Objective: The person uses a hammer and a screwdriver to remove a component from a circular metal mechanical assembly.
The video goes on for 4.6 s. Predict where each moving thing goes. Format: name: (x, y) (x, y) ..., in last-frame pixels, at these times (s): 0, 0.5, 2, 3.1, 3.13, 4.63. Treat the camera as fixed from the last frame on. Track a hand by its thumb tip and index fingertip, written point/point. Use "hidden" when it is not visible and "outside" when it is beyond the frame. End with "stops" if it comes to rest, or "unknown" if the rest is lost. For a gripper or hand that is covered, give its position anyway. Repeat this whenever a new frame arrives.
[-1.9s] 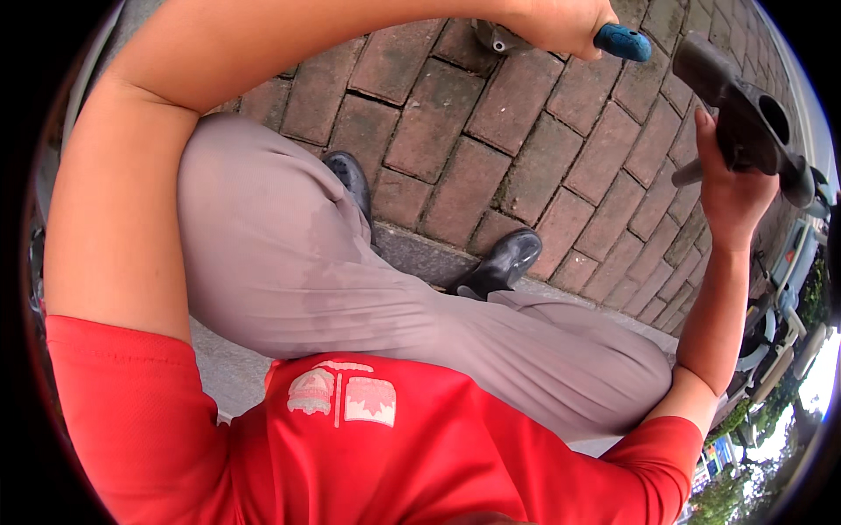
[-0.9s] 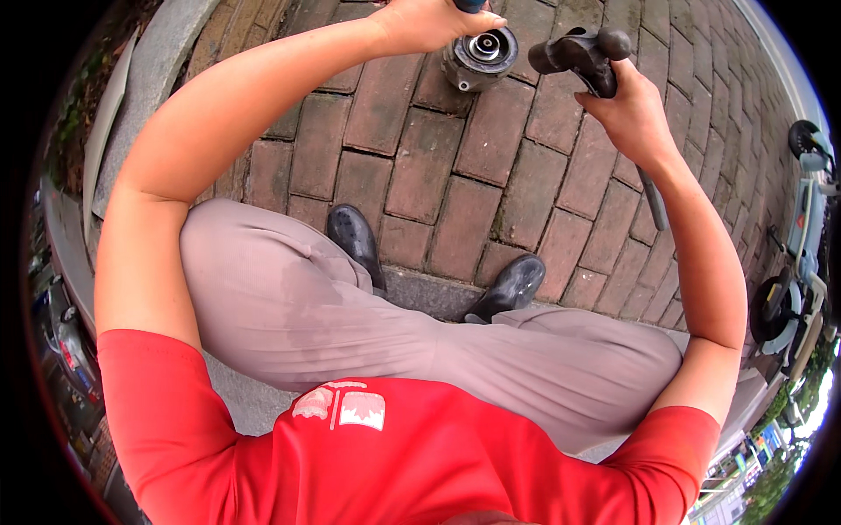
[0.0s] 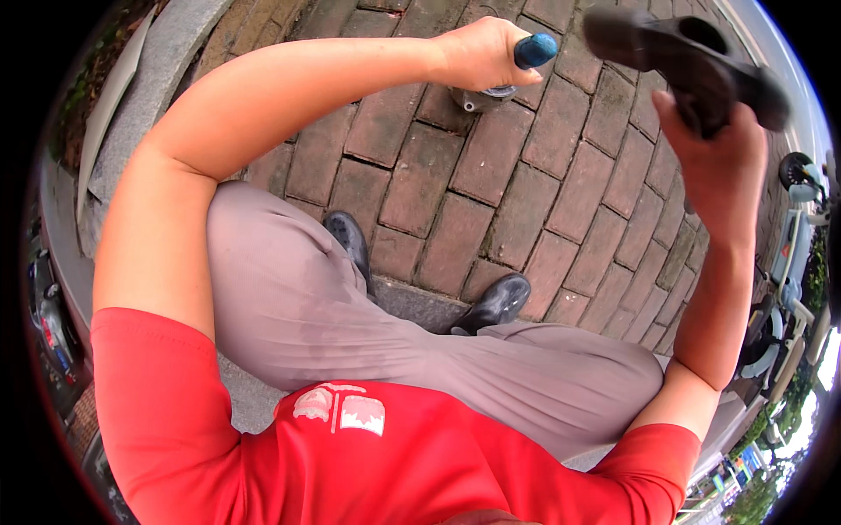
ball-peen hammer: (694, 72) (642, 60) (636, 45) (588, 56) (588, 54) (566, 42)
blue-handled screwdriver: (526, 55) (520, 55) (504, 46) (468, 33) (465, 35) (451, 50)
left hand: (534, 80)/(513, 70) (532, 80)/(513, 71) (527, 71)/(517, 57) (501, 59)/(492, 49) (498, 60)/(488, 51) (491, 78)/(488, 65)
right hand: (654, 96)/(675, 87) (630, 96)/(651, 74) (622, 87)/(645, 54) (605, 92)/(618, 69) (606, 91)/(618, 69) (596, 83)/(607, 60)

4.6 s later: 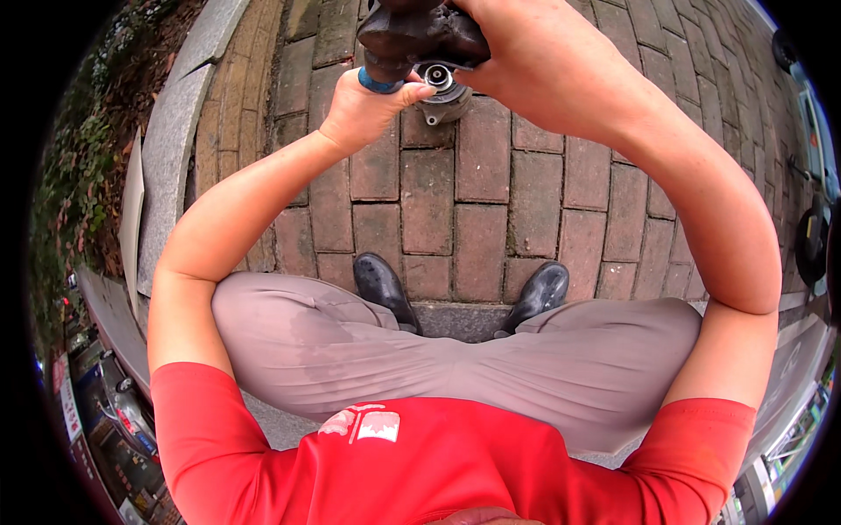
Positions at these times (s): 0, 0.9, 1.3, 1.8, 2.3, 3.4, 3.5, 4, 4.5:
ball-peen hammer: (423, 37) (388, 64) (376, 55) (388, 43) (488, 70) (486, 72) (486, 63) (406, 59) (398, 65)
blue-handled screwdriver: (380, 83) (388, 90) (391, 93) (397, 84) (375, 34) (393, 70) (396, 83) hidden hidden
left hand: (427, 91)/(421, 79) (431, 93)/(433, 73) (429, 89)/(434, 77) (436, 77)/(432, 80) (405, 32)/(399, 44) (436, 78)/(430, 83) (435, 84)/(428, 89) (428, 87)/(430, 78) (440, 94)/(447, 82)
right hand: (476, 55)/(477, 25) (463, 73)/(453, 35) (457, 65)/(452, 35) (450, 41)/(445, 18) (526, 76)/(518, 65) (521, 81)/(516, 69) (518, 79)/(516, 62) (469, 67)/(462, 40) (464, 62)/(454, 39)

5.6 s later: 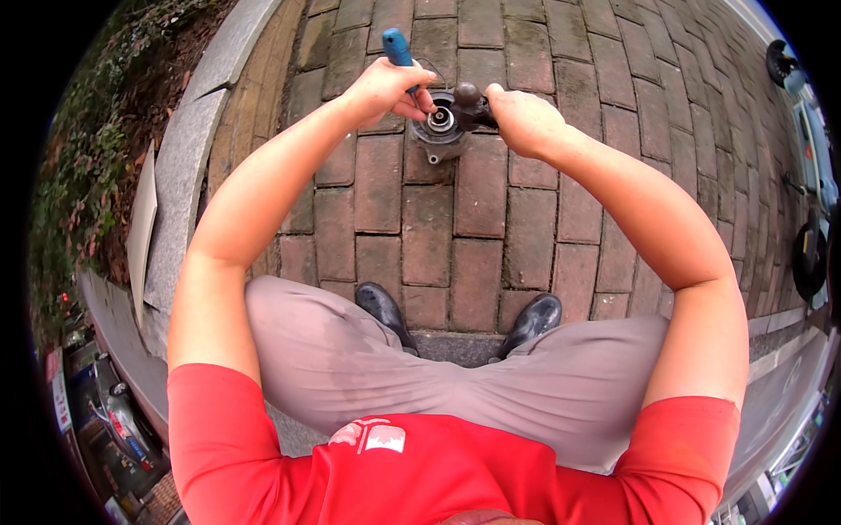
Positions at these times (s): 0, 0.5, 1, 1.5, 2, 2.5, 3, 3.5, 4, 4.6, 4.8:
ball-peen hammer: (474, 109) (479, 108) (516, 71) (584, 130) (603, 133) (563, 127) (590, 97) (658, 112) (581, 131) (578, 138) (612, 138)
blue-handled screwdriver: (406, 68) (410, 92) (457, 100) (495, 126) (475, 125) (477, 129) (467, 111) (483, 119) (485, 127) (486, 132) (488, 135)
left hand: (435, 75)/(428, 86) (440, 113)/(429, 114) (447, 134)/(450, 129) (464, 156)/(471, 148) (449, 150)/(458, 150) (462, 151)/(473, 142) (459, 144)/(472, 133) (467, 147)/(471, 138) (468, 151)/(473, 142) stops
right hand: (511, 116)/(505, 104) (512, 122)/(507, 105) (518, 112)/(532, 82) (556, 171)/(580, 150) (566, 162)/(590, 129) (542, 158)/(560, 128) (554, 138)/(577, 118) (587, 144)/(602, 121) (571, 160)/(586, 130) (563, 163)/(587, 153) (571, 167)/(598, 165)

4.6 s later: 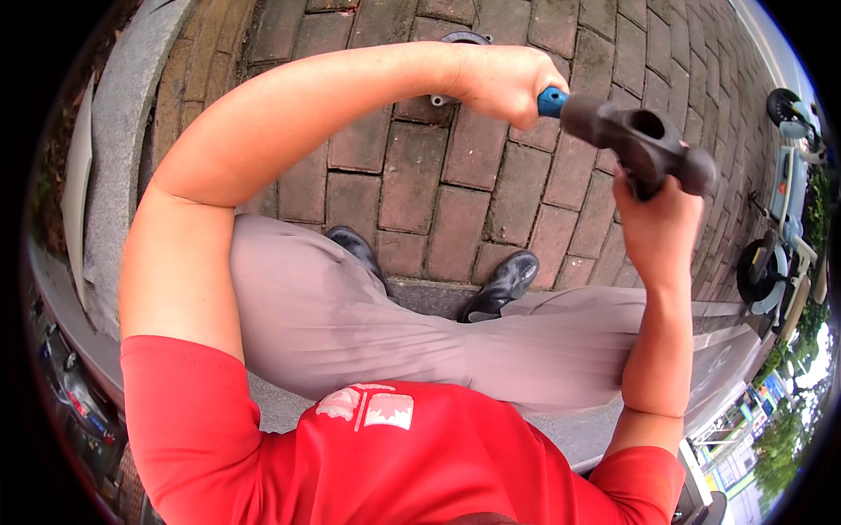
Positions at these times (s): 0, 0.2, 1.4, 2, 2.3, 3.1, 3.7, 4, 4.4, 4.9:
ball-peen hammer: (644, 148) (673, 161) (614, 139) (637, 152) (651, 163) (652, 256) (656, 248) (670, 262) (658, 246) (588, 189)
blue-handled screwdriver: (547, 101) (546, 104) (454, 179) (502, 167) (515, 156) (510, 162) (513, 161) (524, 138) (519, 125) (507, 131)
left hand: (517, 116)/(526, 109) (515, 118)/(525, 111) (439, 193)/(444, 191) (495, 175)/(503, 160) (506, 168)/(510, 150) (504, 172)/(505, 153) (504, 171)/(508, 154) (513, 152)/(516, 136) (510, 139)/(512, 124) (501, 149)/(503, 133)
right hand: (627, 166)/(644, 161) (632, 172)/(647, 173) (599, 163)/(617, 141) (611, 174)/(630, 159) (615, 177)/(645, 151) (605, 239)/(637, 220) (617, 231)/(639, 221) (621, 248)/(657, 226) (605, 227)/(633, 206) (588, 209)/(613, 187)

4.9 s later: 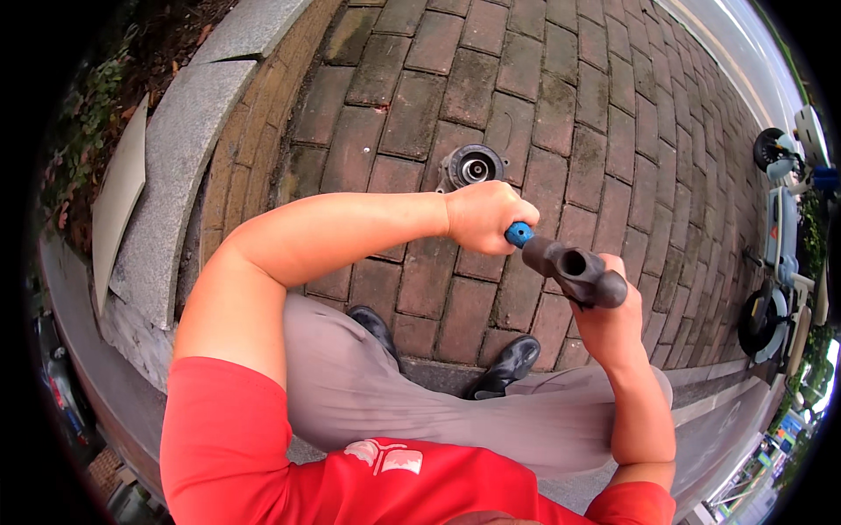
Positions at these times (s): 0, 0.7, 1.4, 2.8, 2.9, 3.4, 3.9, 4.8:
ball-peen hammer: (577, 276) (540, 201) (514, 179) (568, 200) (543, 221) (587, 189) (648, 202) (522, 181)
blue-handled screwdriver: (514, 231) (487, 259) (468, 262) (498, 163) (487, 158) (495, 170) (501, 183) (469, 263)
left hand: (508, 246)/(510, 233) (483, 274)/(487, 262) (459, 283)/(466, 276) (480, 183)/(487, 177) (477, 182)/(483, 174) (481, 190)/(484, 184) (482, 198)/(489, 191) (457, 268)/(467, 260)
right hand: (578, 292)/(597, 272) (540, 223)/(553, 189) (516, 209)/(529, 164) (574, 238)/(584, 186) (563, 250)/(560, 189) (572, 220)/(590, 201) (590, 229)/(608, 196) (535, 208)/(540, 173)

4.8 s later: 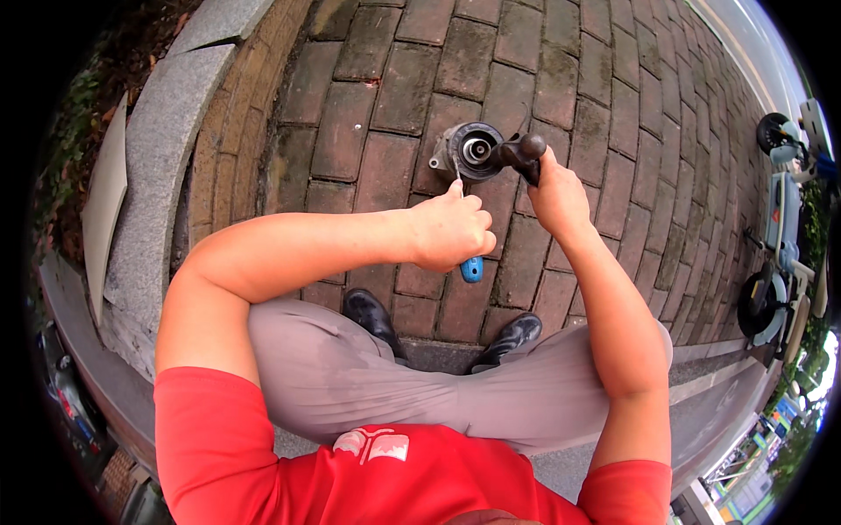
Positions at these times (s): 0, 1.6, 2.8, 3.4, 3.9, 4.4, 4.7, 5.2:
ball-peen hammer: (522, 156) (519, 155) (700, 225) (604, 200) (723, 261) (616, 197) (589, 210) (576, 203)
blue-handled screwdriver: (468, 244) (473, 243) (504, 150) (503, 165) (513, 172) (472, 226) (453, 236) (445, 234)
left hand: (455, 249)/(465, 241) (456, 243)/(471, 237) (486, 171)/(490, 163) (486, 182)/(495, 177) (493, 184)/(502, 178) (460, 228)/(471, 226) (445, 246)/(451, 246) (448, 245)/(441, 240)
right hand: (536, 184)/(540, 147) (540, 179)/(539, 148) (624, 211)/(642, 192) (594, 224)/(614, 187) (642, 237)/(665, 200) (608, 228)/(624, 199) (593, 241)/(600, 199) (586, 235)/(592, 189)

